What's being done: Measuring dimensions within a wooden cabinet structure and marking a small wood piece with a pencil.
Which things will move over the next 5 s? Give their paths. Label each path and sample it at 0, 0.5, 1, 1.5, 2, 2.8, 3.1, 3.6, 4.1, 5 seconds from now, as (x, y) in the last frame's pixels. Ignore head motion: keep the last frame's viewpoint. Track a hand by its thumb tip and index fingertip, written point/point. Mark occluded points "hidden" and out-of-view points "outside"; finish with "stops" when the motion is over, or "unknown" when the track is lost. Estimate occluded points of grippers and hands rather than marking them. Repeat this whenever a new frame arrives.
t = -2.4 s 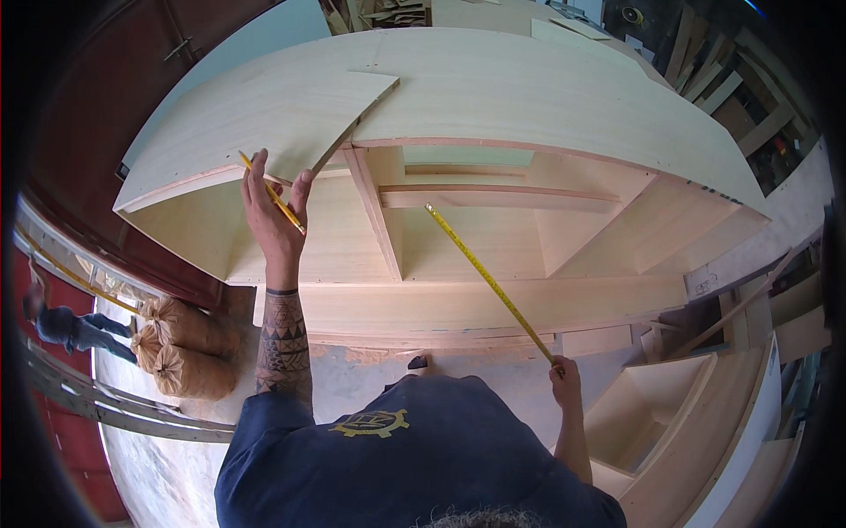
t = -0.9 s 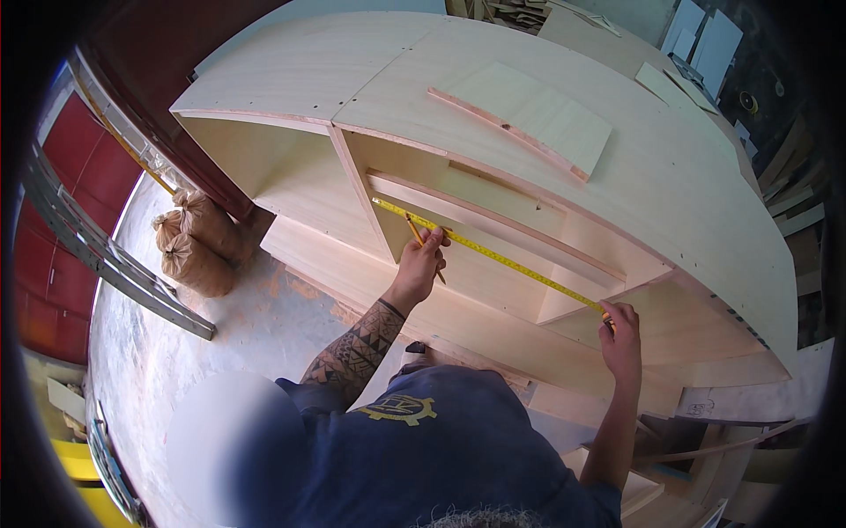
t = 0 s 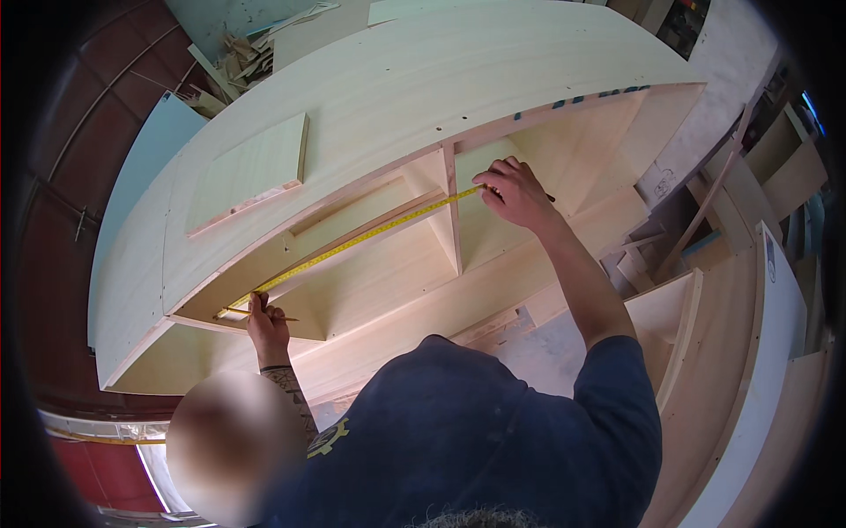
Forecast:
yellow pencil: (272, 317) (265, 317) (263, 318) (256, 318) (262, 317) (267, 319) (267, 318) (269, 318) (267, 320) (279, 341)
tape measure with yellow blade: (492, 187) (463, 193) (455, 196) (450, 198) (452, 197) (458, 195) (458, 196) (461, 195) (462, 196) (489, 273)
left hand: (251, 294)/(256, 293) (244, 297)/(250, 295) (242, 296)/(249, 296) (241, 296)/(247, 298) (245, 296)/(251, 298) (247, 299)/(254, 299) (248, 298)/(255, 297) (249, 298)/(255, 298) (250, 299)/(256, 298) (276, 319)/(284, 326)
right hand: (487, 193)/(478, 183) (456, 195)/(461, 191) (450, 197)/(458, 196) (447, 200)/(453, 197) (450, 198)/(456, 198) (453, 199)/(455, 197) (453, 199)/(455, 198) (454, 197)/(457, 196) (454, 199)/(457, 197) (483, 275)/(485, 272)

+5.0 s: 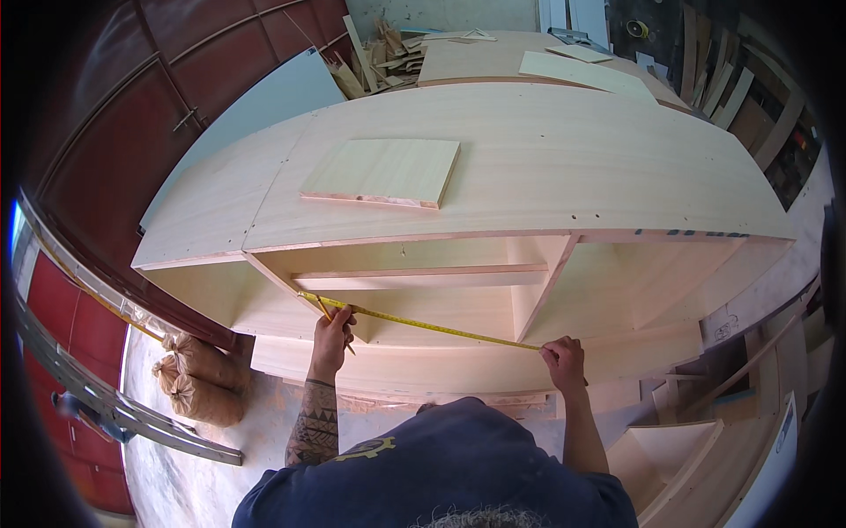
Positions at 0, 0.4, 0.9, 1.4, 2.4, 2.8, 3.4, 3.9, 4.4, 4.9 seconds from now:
yellow pencil: (334, 325) (318, 291) (301, 288) (300, 287) (307, 179) (312, 219) (332, 149) (332, 169) (307, 156) (313, 158)
tape measure with yellow blade: (550, 350) (583, 284) (562, 261) (557, 261) (517, 384) (520, 376) hidden hidden hidden hidden
left hand: (341, 305)/(345, 314) (321, 266)/(326, 272) (302, 263)/(307, 268) (300, 264)/(306, 267) (317, 188)/(313, 168) (322, 219)/(332, 196) (346, 135)/(365, 152) (349, 166)/(366, 180) (342, 171)/(340, 171) (343, 178)/(340, 180)
right hand: (541, 349)/(545, 347) (575, 281)/(577, 279) (560, 264)/(563, 265) (561, 263)/(564, 265) (510, 384)/(512, 381) (514, 374)/(517, 372) (502, 427)/(500, 433) (513, 420)/(516, 425) (498, 424)/(502, 427) (498, 425)/(503, 429)

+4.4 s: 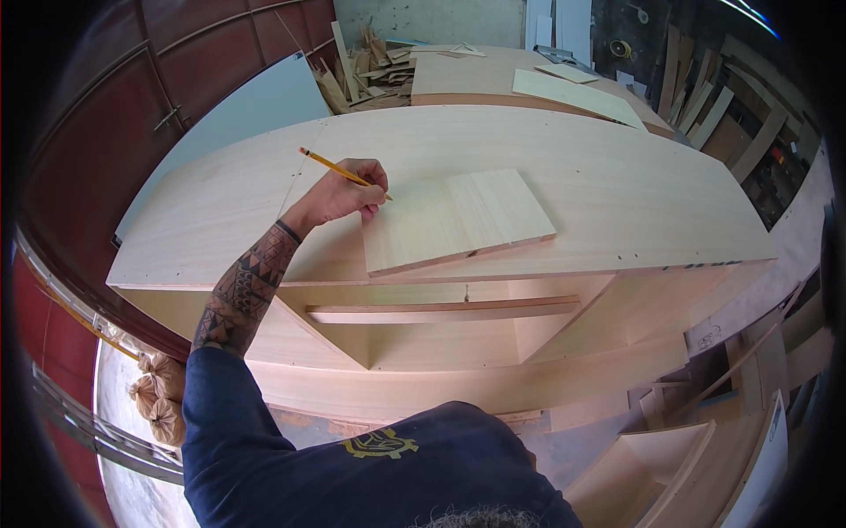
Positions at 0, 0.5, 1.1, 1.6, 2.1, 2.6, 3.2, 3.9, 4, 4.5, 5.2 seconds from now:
yellow pencil: (345, 173) (350, 177) (363, 166) (363, 169) (355, 172) (368, 168) (366, 169) (365, 171) (367, 172) (368, 171) (358, 170)
left hand: (387, 196)/(382, 195) (385, 203)/(381, 205) (397, 192)/(395, 194) (397, 195)/(395, 198) (394, 191)/(391, 196) (403, 189)/(401, 194) (403, 192)/(399, 197) (399, 192)/(398, 196) (402, 194)/(400, 196) (405, 195)/(402, 197) (399, 183)/(400, 190)

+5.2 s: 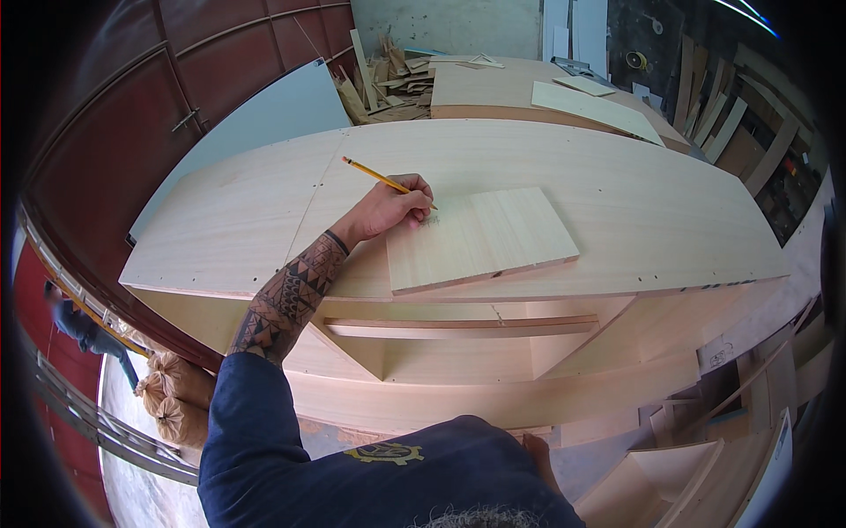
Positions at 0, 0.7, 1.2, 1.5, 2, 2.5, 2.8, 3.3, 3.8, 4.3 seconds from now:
yellow pencil: (389, 182) (380, 244) (410, 186) (399, 179) (470, 390) (472, 299) (473, 302) (439, 315) (449, 315) (454, 316)
tape measure with yellow blade: hidden (510, 398) (509, 411) (504, 409) (519, 401) (593, 478) (588, 503) (612, 474) (599, 370) (598, 390)
left hand: (430, 197)/(430, 204) (437, 226)/(450, 227) (443, 200)/(439, 209) (436, 201)/(434, 210) (511, 391)/(505, 388) (477, 281)/(484, 286) (480, 295)/(473, 289) (453, 305)/(446, 291) (462, 304)/(453, 296) (465, 306)/(455, 297)
right hand: (518, 440)/(523, 442) (510, 402)/(506, 395) (506, 417)/(506, 409) (502, 416)/(503, 408) (510, 405)/(519, 381) (584, 478)/(590, 469) (588, 501)/(583, 497) (614, 460)/(607, 458) (599, 348)/(595, 361) (602, 372)/(591, 375)

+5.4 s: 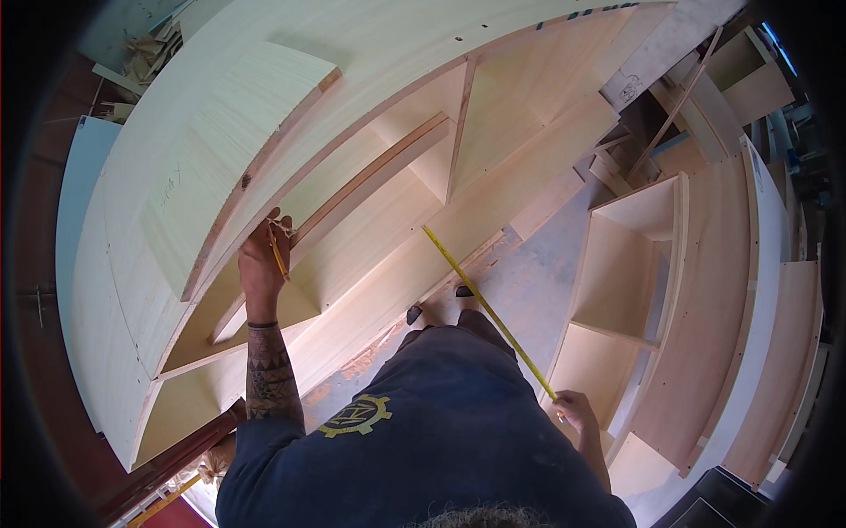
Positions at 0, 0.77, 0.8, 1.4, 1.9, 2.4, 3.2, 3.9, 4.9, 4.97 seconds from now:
yellow pencil: (278, 255) (437, 260) (437, 258) (343, 296) (267, 256) (256, 262) stops
tape measure with yellow blade: (560, 407) (524, 319) (532, 326) (549, 323) (514, 285) (511, 286) (505, 292) stops
left hand: (283, 227)/(283, 219) (460, 250)/(465, 263) (461, 247)/(465, 259) (383, 262)/(382, 256) (276, 231)/(275, 232) (276, 237)/(275, 243) (280, 236)/(277, 243) (275, 242)/(275, 244) stops
right hand: (554, 403)/(553, 401) (515, 320)/(518, 318) (523, 327)/(526, 322) (543, 320)/(541, 318) (505, 280)/(506, 282) (503, 284)/(504, 289) (495, 285)/(500, 292) stops

